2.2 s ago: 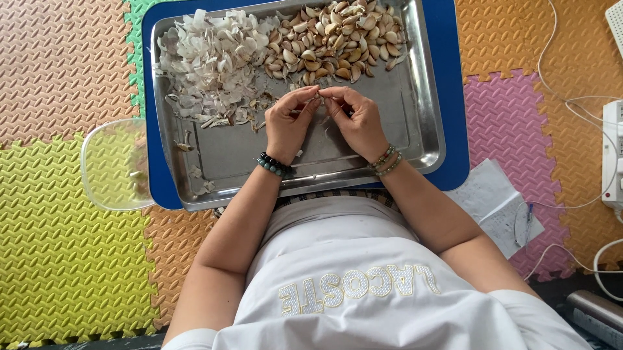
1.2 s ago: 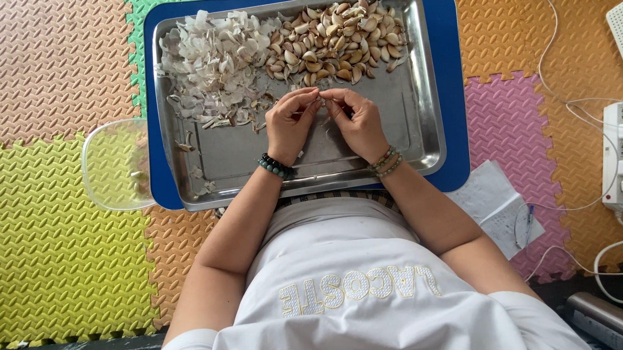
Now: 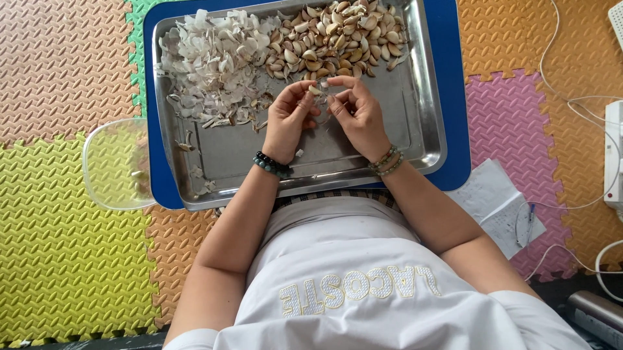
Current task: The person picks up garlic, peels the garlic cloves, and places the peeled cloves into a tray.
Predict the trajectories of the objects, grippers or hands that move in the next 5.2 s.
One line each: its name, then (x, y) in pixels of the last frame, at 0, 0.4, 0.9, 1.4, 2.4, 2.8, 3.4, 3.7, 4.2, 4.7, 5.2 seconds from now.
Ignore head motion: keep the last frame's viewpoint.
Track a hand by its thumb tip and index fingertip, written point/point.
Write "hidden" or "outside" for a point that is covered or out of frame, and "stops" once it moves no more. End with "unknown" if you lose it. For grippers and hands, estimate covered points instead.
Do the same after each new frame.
garlic clove: (315, 89) (317, 93) (318, 94) (320, 96) (317, 93) (318, 93) (319, 97) (319, 97) (319, 97) (319, 97) (302, 87)
left hand: (308, 93)/(313, 84) (318, 98)/(317, 85) (318, 99)/(316, 86) (321, 101)/(318, 89) (317, 97)/(313, 90) (318, 98)/(315, 90) (320, 99)/(315, 91) (319, 100)/(314, 91) (319, 100)/(315, 92) (320, 102)/(315, 94) (300, 87)/(297, 80)
right hand: (330, 96)/(329, 82) (327, 98)/(321, 90) (327, 96)/(320, 89) (328, 97)/(321, 90) (326, 96)/(321, 87) (331, 93)/(324, 89) (326, 100)/(319, 92) (325, 101)/(319, 94) (326, 100)/(318, 93) (326, 98)/(319, 92) (336, 92)/(328, 85)

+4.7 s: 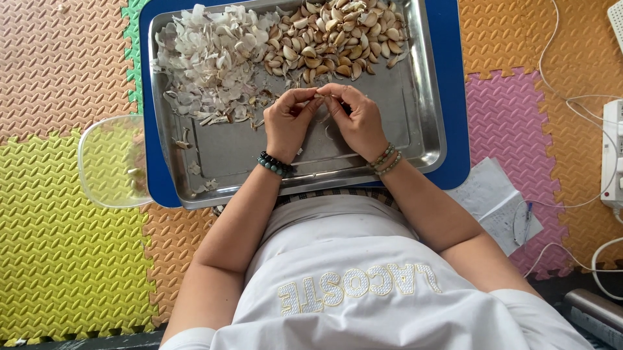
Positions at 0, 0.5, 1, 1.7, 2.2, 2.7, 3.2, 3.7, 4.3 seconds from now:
garlic clove: (319, 94) (302, 84) (320, 94) stops
left hand: (320, 100)/(315, 91) (300, 85)/(297, 78) (322, 98)/(318, 88) (324, 100)/(320, 91) (321, 97)/(318, 89) stops

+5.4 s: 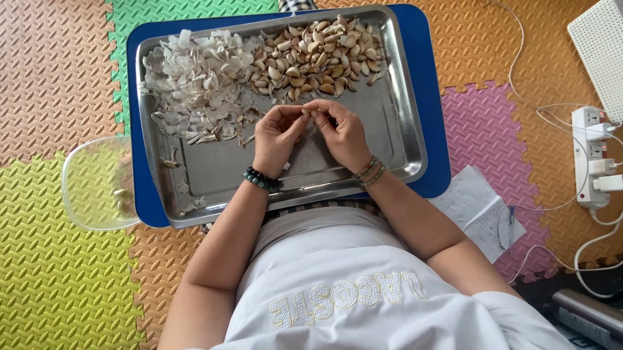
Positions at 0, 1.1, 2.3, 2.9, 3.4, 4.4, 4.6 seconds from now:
right hand: (314, 109)/(307, 105) (310, 112)/(306, 104) (318, 105)/(312, 102) (326, 101)/(320, 94) (320, 109)/(317, 98) (318, 110)/(312, 94) (313, 111)/(306, 104)

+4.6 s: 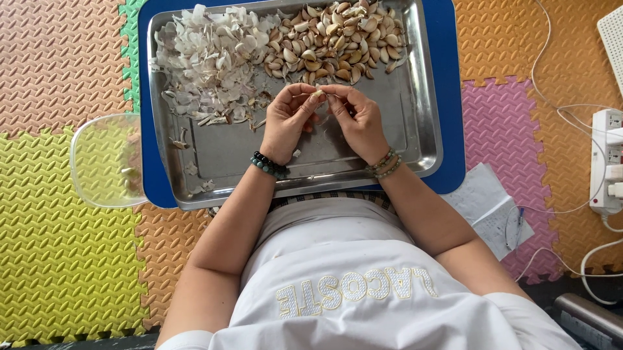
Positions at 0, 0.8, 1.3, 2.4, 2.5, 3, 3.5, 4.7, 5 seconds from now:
small black-handled knife: (349, 107) (347, 107) (347, 105) (339, 116) (341, 115) (336, 128) (340, 127) (347, 122) (345, 119)
left hand: (316, 95)/(315, 90) (312, 95)/(314, 89) (311, 93)/(316, 87) (122, 104)/(124, 98) (97, 121)/(100, 119) (172, 63)/(168, 57) (289, 57)/(293, 64) (281, 34)/(277, 36) (302, 76)/(305, 72)
right hand: (330, 95)/(322, 87) (328, 97)/(322, 91) (330, 98)/(324, 88) (320, 113)/(314, 107) (323, 111)/(317, 105) (312, 127)/(304, 122) (312, 127)/(307, 122) (322, 114)/(317, 110) (324, 112)/(318, 103)

